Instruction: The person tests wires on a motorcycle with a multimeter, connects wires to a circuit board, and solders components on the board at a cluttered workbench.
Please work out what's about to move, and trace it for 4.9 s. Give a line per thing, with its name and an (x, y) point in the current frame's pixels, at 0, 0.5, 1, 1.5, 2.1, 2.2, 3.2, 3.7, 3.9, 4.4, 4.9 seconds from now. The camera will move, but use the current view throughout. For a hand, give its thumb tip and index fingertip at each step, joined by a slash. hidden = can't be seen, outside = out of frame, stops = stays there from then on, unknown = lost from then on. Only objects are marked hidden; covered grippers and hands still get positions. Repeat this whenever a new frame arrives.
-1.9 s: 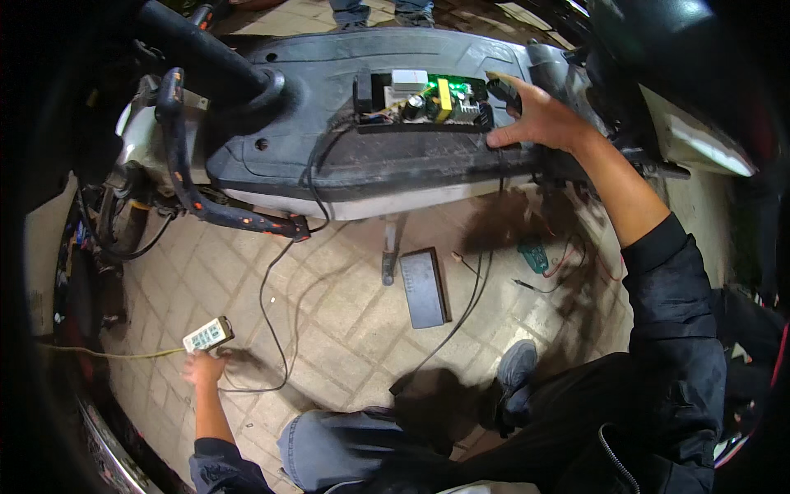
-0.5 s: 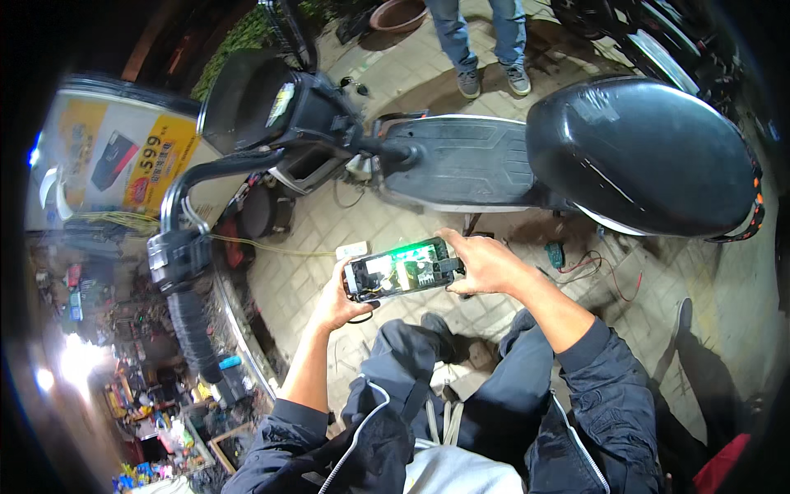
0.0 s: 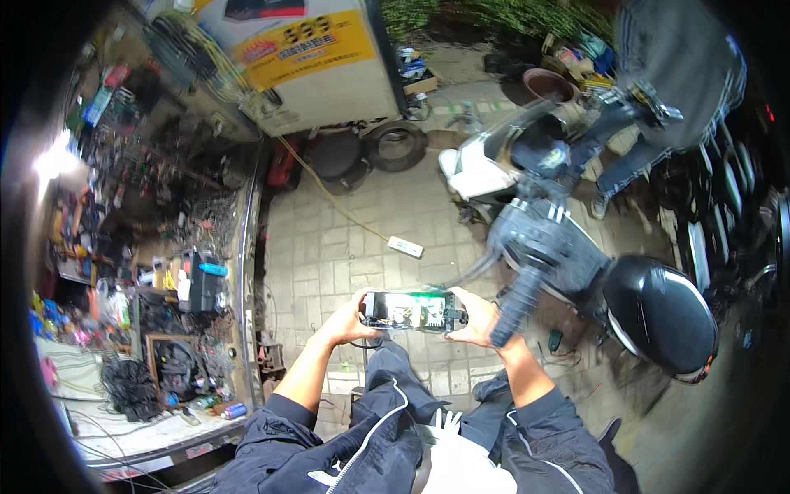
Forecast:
black plastic charger case: (413, 311) (273, 225) (228, 215) (239, 225) (231, 227) stops
green circuit board: (416, 309) (284, 227) (235, 216) (244, 225) (238, 229) (238, 229) (230, 241) stops
teal-handled soldering iron: hidden hidden hidden hidden (248, 155) (248, 155) (248, 155) (248, 155) (250, 154) (244, 139) (226, 151)
bundled black cable with connector: hidden hidden hidden hidden (248, 207) (246, 208) (217, 209) (227, 206) stops
black power cord with plug: (364, 345) (285, 294) (239, 259) (255, 265) (252, 253) stops
left hand: (380, 333)/(375, 288) (265, 258)/(260, 227) (232, 243)/(219, 237) (247, 245)/(236, 245) (241, 247)/(224, 245) (240, 245)/(222, 243) (223, 244)/(223, 245) stops
right hand: (451, 337)/(453, 292) (309, 240)/(305, 201) (250, 205)/(239, 195) (252, 213)/(241, 211) (248, 208)/(243, 210) (245, 208)/(241, 210) (220, 211)/(218, 207) (252, 155)/(248, 150) (252, 156)/(247, 152) (246, 136)/(248, 135) (225, 146)/(227, 145)

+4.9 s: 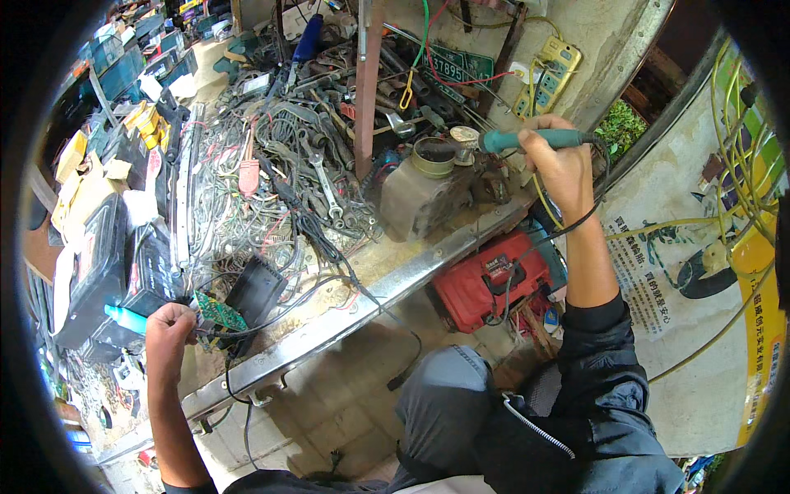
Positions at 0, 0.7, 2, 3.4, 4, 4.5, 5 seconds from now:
teal-handled soldering iron: (506, 141) (435, 219) (285, 290) (291, 289) (322, 203) (338, 199) (348, 189)
loose black cable with connector: (364, 290) (347, 303) (306, 303) (304, 302) (312, 300) (178, 479) hidden
left hand: (189, 315)/(191, 323) (195, 315)/(194, 315) (199, 312)/(198, 304) (199, 315)/(197, 306) (175, 336)/(183, 329) unknown
right hand: (525, 133)/(524, 134) (502, 205)/(472, 194) (318, 271)/(310, 272) (327, 265)/(315, 270) (343, 232)/(346, 201) (359, 232)/(361, 195) (380, 220)/(370, 180)

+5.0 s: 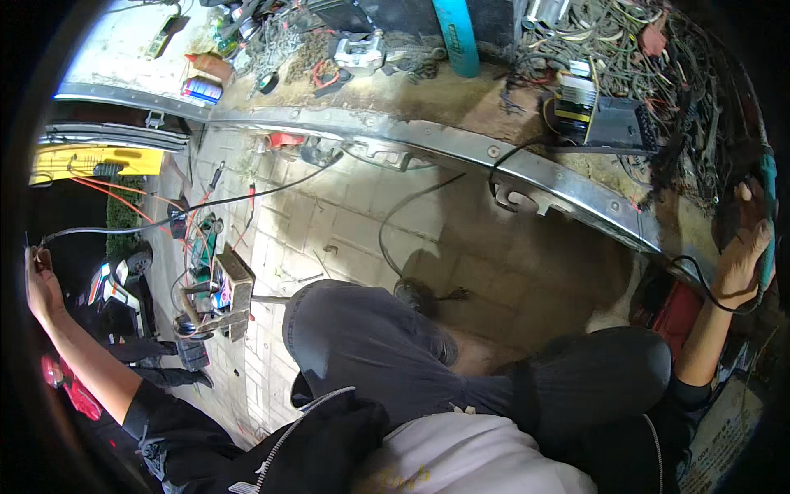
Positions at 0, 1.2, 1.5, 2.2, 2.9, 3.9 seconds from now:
green circuit board: (575, 103) (563, 95) (559, 93) (593, 88) stops
teal-handled soldering iron: (765, 179) (772, 188) (722, 162) (724, 208) (713, 201) (714, 200)
bundled black cable with connector: (673, 154) (654, 159) (551, 162) (534, 149) stops
left hand: (40, 239)/(45, 229) (624, 116)/(629, 115) (544, 77)/(541, 79) (583, 87)/(565, 80) (572, 82)/(564, 83) (574, 81)/(566, 81)
right hand: (765, 229)/(770, 192) (772, 261)/(777, 218) (778, 249)/(751, 183) (769, 245)/(741, 199) (760, 236)/(730, 195) (763, 240)/(733, 197)

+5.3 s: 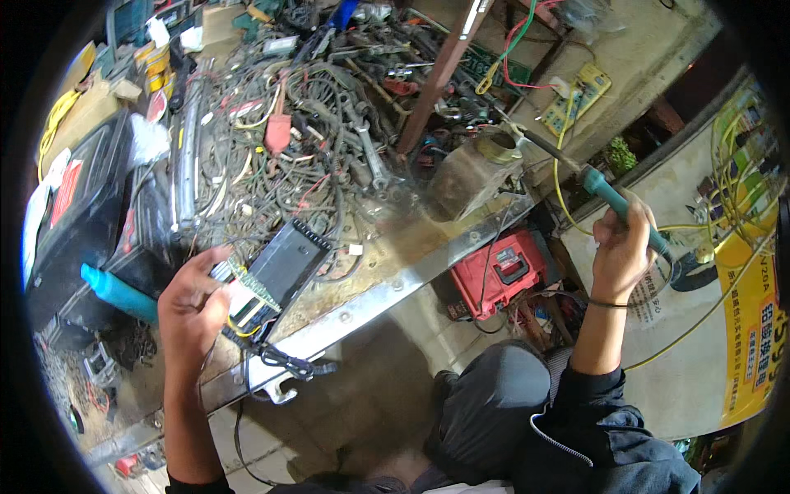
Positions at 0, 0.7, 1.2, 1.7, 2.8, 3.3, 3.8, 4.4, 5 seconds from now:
teal-handled soldering iron: (599, 188) (555, 131) (323, 198) (242, 222) (244, 223) (242, 225) (245, 219) (292, 192) (381, 232)
bundled black cable with connector: (284, 359) (280, 365) (274, 362) (268, 370) (270, 362) (268, 360) (270, 360) (281, 358) (281, 359)
left hand: (224, 294)/(221, 293) (220, 292)/(213, 297) (231, 281)/(237, 272) (220, 333)/(227, 321) (236, 270)/(238, 264) (235, 275)/(238, 268) (232, 280)/(226, 271) (228, 281)/(228, 268) (226, 278)/(224, 268)
right hand: (635, 199)/(617, 188) (588, 126)/(579, 133) (371, 279)/(366, 200) (268, 299)/(250, 209) (270, 297)/(254, 206) (268, 299)/(251, 206) (266, 304)/(245, 209) (308, 226)/(299, 178) (450, 191)/(410, 206)

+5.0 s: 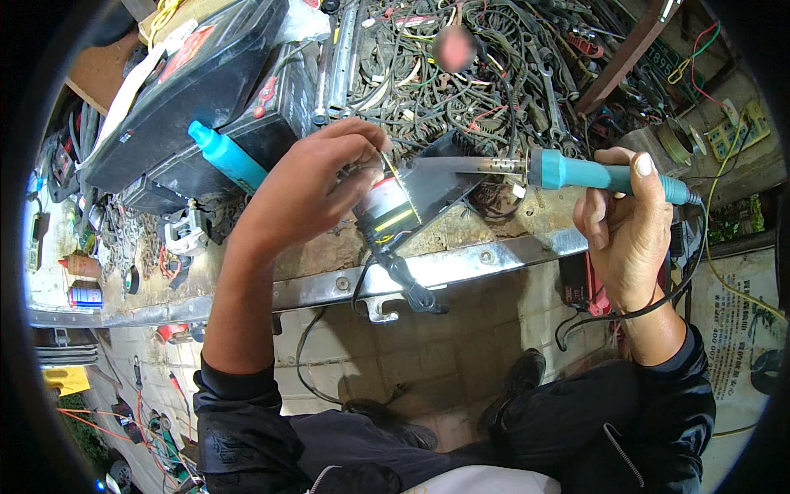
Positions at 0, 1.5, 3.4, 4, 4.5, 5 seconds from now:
green circuit board: (390, 203) (394, 203) (389, 187) (376, 165) (379, 170) (388, 180)
teal-handled soldering iron: (562, 172) (566, 173) (411, 130) (417, 120) (508, 101) (743, 180)
bundled black cable with connector: (404, 275) (403, 277) (403, 277) (390, 297) (389, 267) (389, 279)
left hand: (367, 174)/(368, 162) (372, 171)/(369, 163) (371, 221)/(360, 183) (378, 191)/(346, 169) (332, 165)/(334, 162) (352, 160)/(363, 154)
right hand: (643, 154)/(596, 156) (653, 154)/(602, 158) (400, 215)/(406, 126) (387, 192)/(415, 117) (485, 140)/(501, 108) (763, 186)/(750, 182)

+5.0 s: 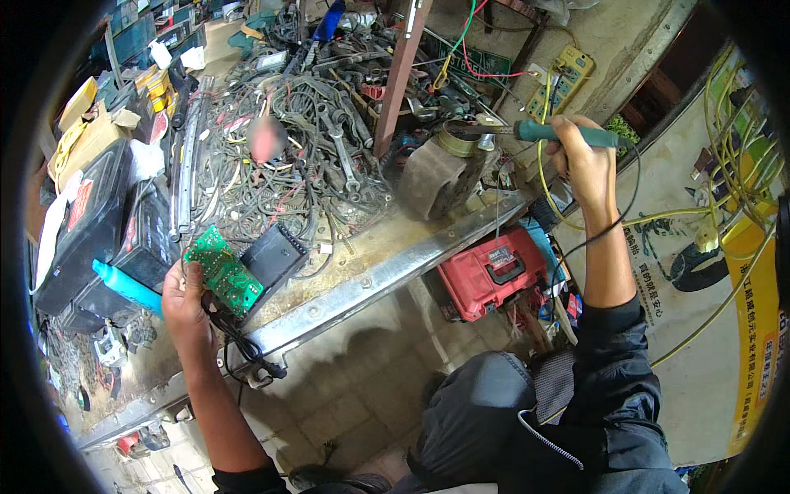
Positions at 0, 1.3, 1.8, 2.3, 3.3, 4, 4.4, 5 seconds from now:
green circuit board: (223, 272) (244, 279) (246, 281) (246, 282) (248, 281) (231, 291) (231, 291) (250, 281)
teal-handled soldering iron: (537, 131) (378, 142) (299, 182) (297, 183) (299, 178) (520, 90) (514, 104) (462, 89)
bundled black cable with connector: (247, 346) (243, 348) (243, 357) (242, 358) (244, 357) (239, 372) (238, 371) (244, 360)
left hand: (195, 264)/(203, 257) (211, 252)/(222, 242) (215, 251)/(230, 244) (217, 250)/(231, 245) (218, 248)/(231, 243) (199, 260)/(216, 253) (204, 259)/(222, 254) (218, 252)/(233, 247)
right hand: (561, 121)/(551, 127) (412, 110)/(396, 116) (308, 149)/(315, 169) (306, 152)/(314, 170) (309, 147)/(318, 165) (540, 64)/(538, 75) (527, 81)/(529, 89) (500, 68)/(481, 67)

